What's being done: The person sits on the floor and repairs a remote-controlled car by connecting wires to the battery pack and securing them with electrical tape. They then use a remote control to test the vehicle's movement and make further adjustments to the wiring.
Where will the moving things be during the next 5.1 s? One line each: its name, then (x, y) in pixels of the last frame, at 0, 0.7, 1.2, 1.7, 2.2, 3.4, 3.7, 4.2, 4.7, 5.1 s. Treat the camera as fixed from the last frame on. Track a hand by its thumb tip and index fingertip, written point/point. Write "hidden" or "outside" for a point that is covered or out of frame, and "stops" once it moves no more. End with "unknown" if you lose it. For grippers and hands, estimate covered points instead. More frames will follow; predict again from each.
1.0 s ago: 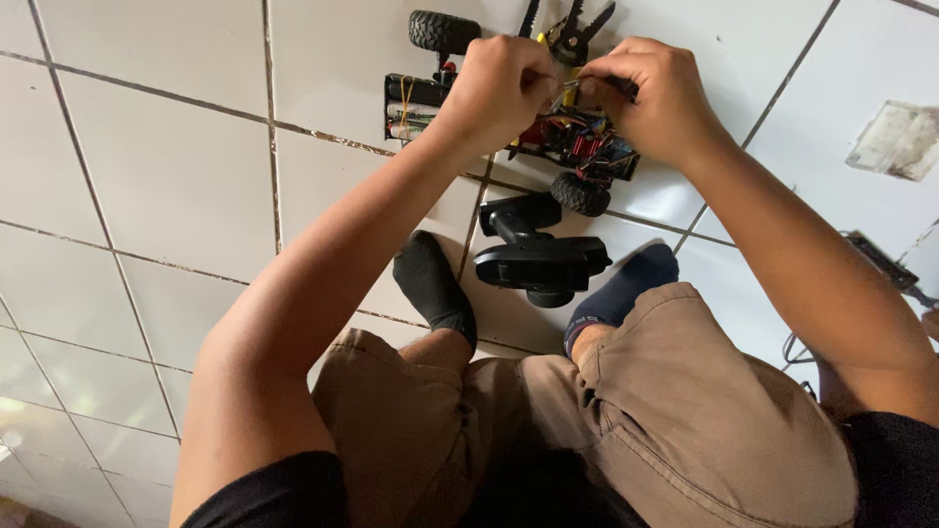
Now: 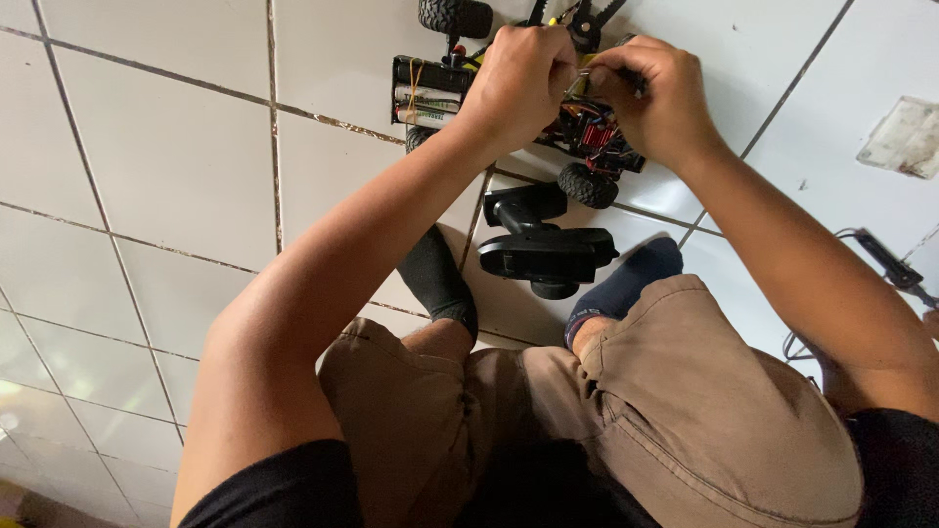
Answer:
left hand: (567, 62)/(565, 66) (561, 78)/(557, 73) (562, 66)/(564, 64) (562, 59)/(563, 59) (558, 63)/(549, 72) (444, 250)/(440, 243) (451, 262)/(452, 253) (474, 263)/(508, 207) (522, 269)/(559, 215) (516, 293)/(541, 253)
right hand: (595, 73)/(594, 71) (599, 82)/(592, 58) (595, 65)/(593, 56) (590, 68)/(586, 58) (692, 131)/(687, 150) (625, 192)/(623, 196) (624, 190)/(626, 198) (646, 206)/(631, 198) (646, 240)/(631, 234) (618, 262)/(600, 259)

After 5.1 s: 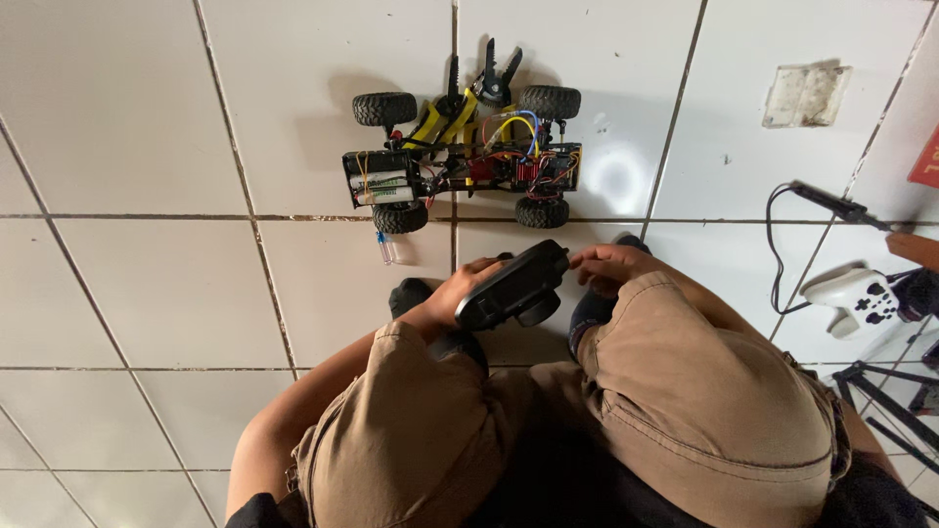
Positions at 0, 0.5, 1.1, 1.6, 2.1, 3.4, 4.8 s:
remote-controlled car with exposed wiring: (465, 170) (465, 170) (465, 170) (465, 170) (480, 164) (462, 163) (160, 200)
right hand: (588, 261)/(573, 264) (575, 269)/(563, 271) (577, 290)/(551, 274) (571, 290)/(548, 276) (576, 294)/(550, 274) (579, 284)/(556, 265) (584, 270)/(568, 263)

